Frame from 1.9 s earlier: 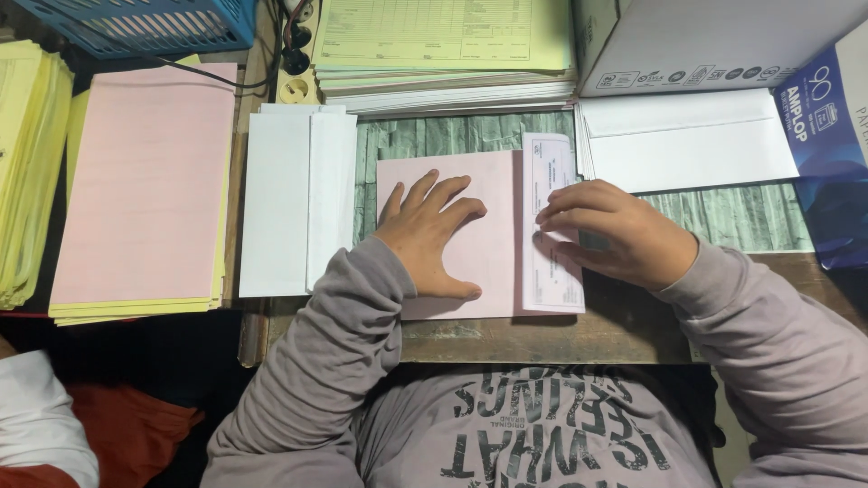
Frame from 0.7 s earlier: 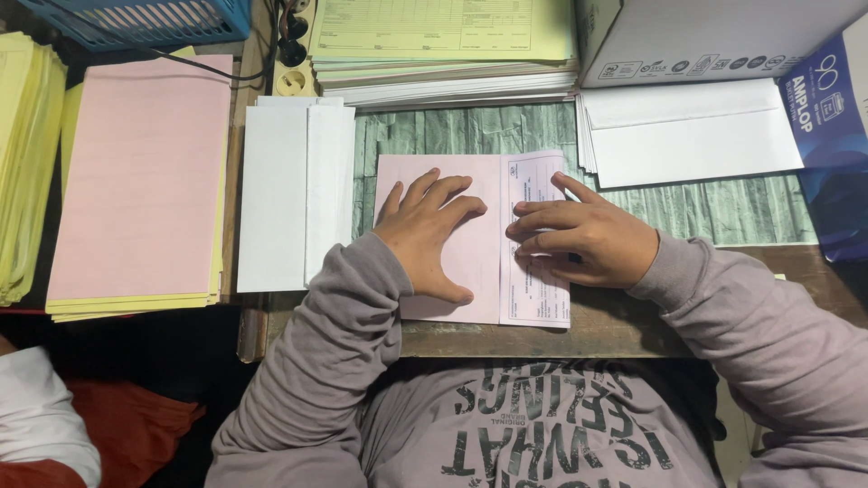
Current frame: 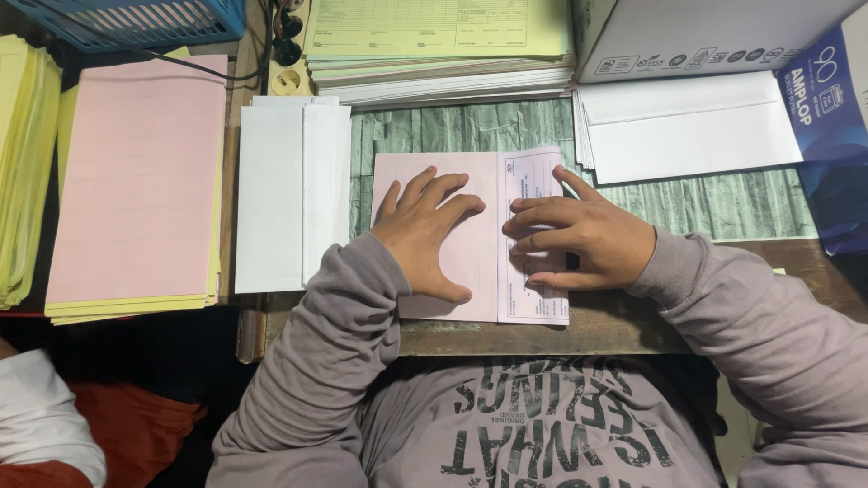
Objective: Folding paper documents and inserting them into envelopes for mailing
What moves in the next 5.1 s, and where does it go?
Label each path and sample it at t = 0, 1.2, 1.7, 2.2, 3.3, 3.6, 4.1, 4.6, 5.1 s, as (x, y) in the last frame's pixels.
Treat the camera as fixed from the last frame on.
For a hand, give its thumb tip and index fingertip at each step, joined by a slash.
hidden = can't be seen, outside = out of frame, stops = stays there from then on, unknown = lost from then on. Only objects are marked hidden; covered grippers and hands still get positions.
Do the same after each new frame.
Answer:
left hand: (468, 302)/(479, 209) (507, 272)/(499, 173) (507, 274)/(500, 170) (506, 275)/(499, 170) (504, 278)/(500, 170) (504, 276)/(500, 169) (507, 278)/(499, 172) (509, 275)/(498, 157) (509, 277)/(494, 152)
right hand: (528, 283)/(518, 258) (539, 266)/(523, 222) (539, 266)/(524, 215) (540, 224)/(541, 173) (589, 306)/(558, 253) (552, 204)/(547, 156) (600, 347)/(568, 289) (535, 227)/(523, 163) (545, 207)/(539, 146)

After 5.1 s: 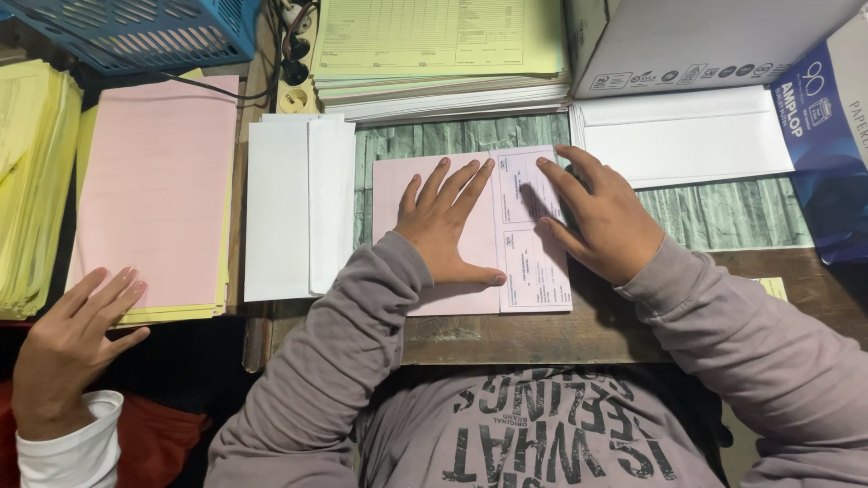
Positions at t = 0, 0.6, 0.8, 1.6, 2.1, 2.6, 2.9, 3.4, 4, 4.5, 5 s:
pink printed paper form: (473, 233) (472, 233) (470, 234) (521, 156) (520, 207) (515, 222) (513, 234) (483, 225) stops
left hand: (507, 285)/(491, 165) (506, 284)/(490, 167) (506, 284)/(490, 167) (462, 178)/(404, 96) (411, 169)/(410, 126) (487, 260)/(487, 213) (489, 264)/(487, 212) (466, 248)/(468, 204) (466, 260)/(464, 196) (485, 290)/(481, 190) (488, 290)/(481, 188)
right hand: (541, 217)/(534, 158) (560, 205)/(558, 166) (567, 208)/(566, 187) (610, 179)/(624, 122) (589, 219)/(606, 219) (559, 221)/(579, 170) (563, 225)/(541, 218) (527, 253)/(517, 208) (522, 250)/(516, 201) (523, 260)/(518, 192) (534, 274)/(527, 190)

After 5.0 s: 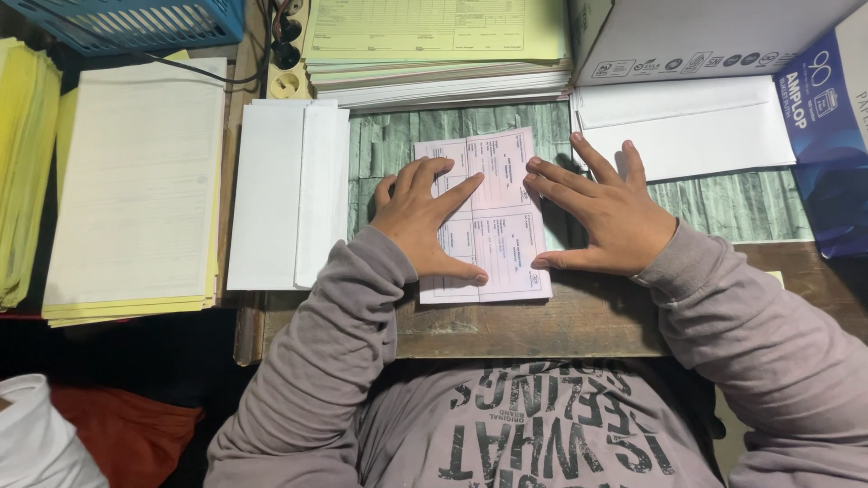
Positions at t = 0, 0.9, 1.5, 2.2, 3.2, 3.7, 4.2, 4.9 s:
pink printed paper form: (480, 214) (480, 217) (480, 218) (481, 221) (484, 217) (486, 208) (500, 186) (488, 211)
left hand: (486, 282)/(479, 178) (488, 285)/(476, 174) (488, 297)/(473, 178) (486, 301)/(478, 171) (491, 304)/(465, 169) (492, 301)/(462, 158) (417, 135)/(384, 95) (455, 190)/(387, 88)
right hand: (533, 266)/(527, 180) (534, 273)/(530, 179) (526, 230)/(526, 149) (601, 413)/(555, 333) (503, 192)/(491, 137) (513, 189)/(556, 90) (549, 179)/(559, 168) (529, 239)/(526, 202)

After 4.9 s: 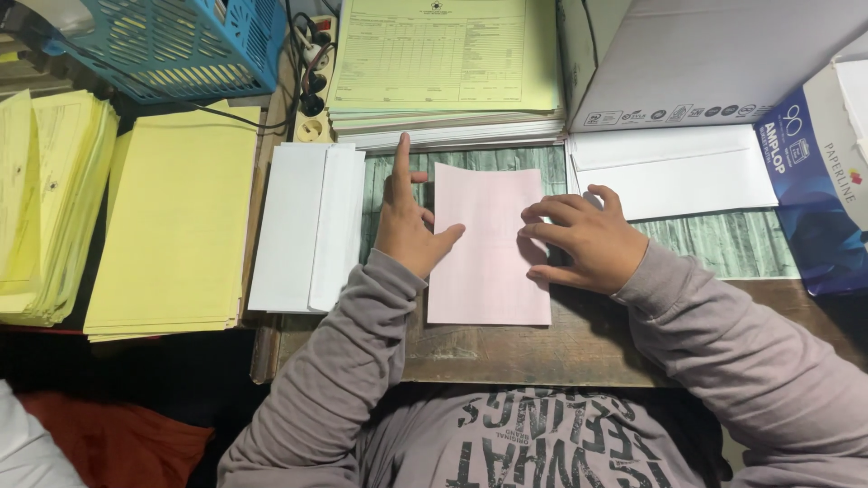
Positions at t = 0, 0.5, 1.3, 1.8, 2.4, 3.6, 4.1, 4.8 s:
pink printed paper form: (488, 245) (506, 245) (515, 244) (517, 245) (517, 246) (515, 247) (515, 247) (501, 251)
left hand: (458, 226)/(399, 138) (476, 234)/(495, 207) (517, 273)/(518, 212) (523, 296)/(525, 214) (522, 295)/(524, 213) (524, 313)/(509, 234) (528, 317)/(499, 238) (533, 387)/(486, 376)
right hand: (527, 272)/(524, 237) (539, 268)/(527, 234) (539, 281)/(539, 224) (542, 298)/(535, 214) (541, 298)/(531, 219) (502, 248)/(472, 195) (492, 232)/(466, 176) (488, 242)/(466, 189)

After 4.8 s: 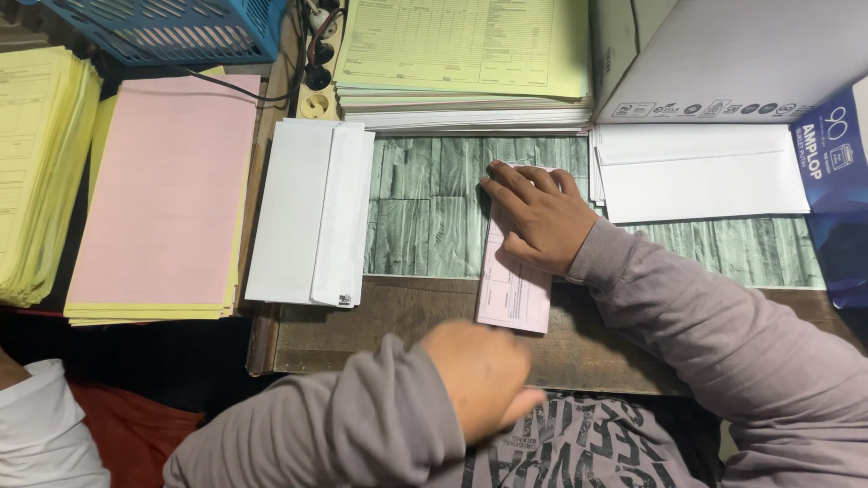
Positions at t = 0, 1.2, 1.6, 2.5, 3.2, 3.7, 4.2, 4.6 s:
pink printed paper form: (518, 249) (537, 244) (548, 239) stops
left hand: (549, 397)/(498, 381) (520, 277)/(519, 243) (541, 278)/(540, 241) stops
right hand: (505, 239)/(484, 181) (535, 223)/(505, 182) (670, 191)/(655, 139) (651, 218)/(649, 140) (654, 217)/(653, 143) (641, 163)/(658, 153) (652, 190)/(653, 149) (653, 192)/(657, 149)

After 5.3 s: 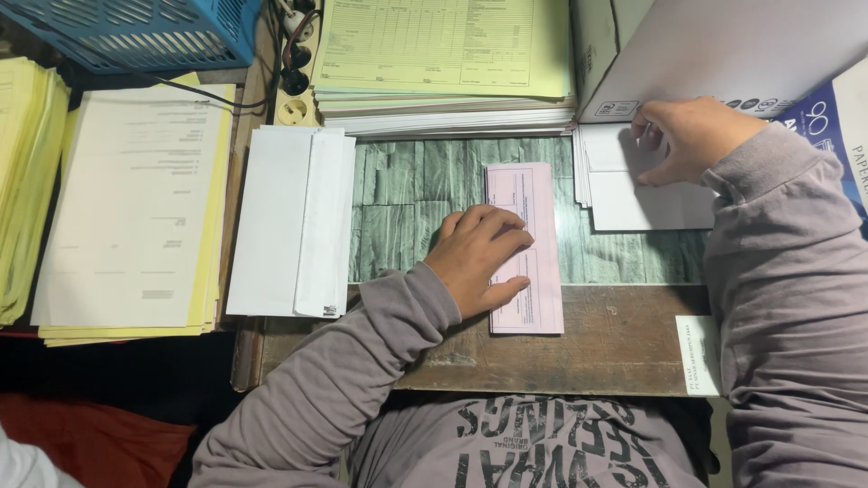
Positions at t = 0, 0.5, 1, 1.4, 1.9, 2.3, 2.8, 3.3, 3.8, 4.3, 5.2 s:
pink printed paper form: (523, 248) (526, 248) (528, 249) (542, 247) (556, 300) (556, 300) (556, 300) (556, 300) (556, 300) (548, 276) (506, 292)
white envelope: (675, 178) (676, 178) (680, 183) (619, 128) (505, 188) (510, 193) (501, 182) (489, 168) (503, 185) (429, 149) (443, 151)
left hand: (524, 282)/(527, 245) (525, 282)/(526, 246) (524, 280)/(528, 246) (521, 234)/(522, 192) (489, 200)/(495, 195) (486, 218)/(491, 194) (489, 217)/(460, 171) (460, 197)/(424, 140) (493, 226)/(435, 126) (432, 173)/(372, 115) (442, 171)/(380, 120)
right hand: (641, 186)/(641, 141) (643, 194)/(639, 153) (653, 157)/(657, 155) (650, 74)/(641, 48) (510, 184)/(546, 101) (511, 166)/(519, 129) (492, 203)/(507, 131) (505, 180)/(508, 154) (490, 204)/(498, 177) (553, 220)/(504, 220) (543, 221)/(545, 215)

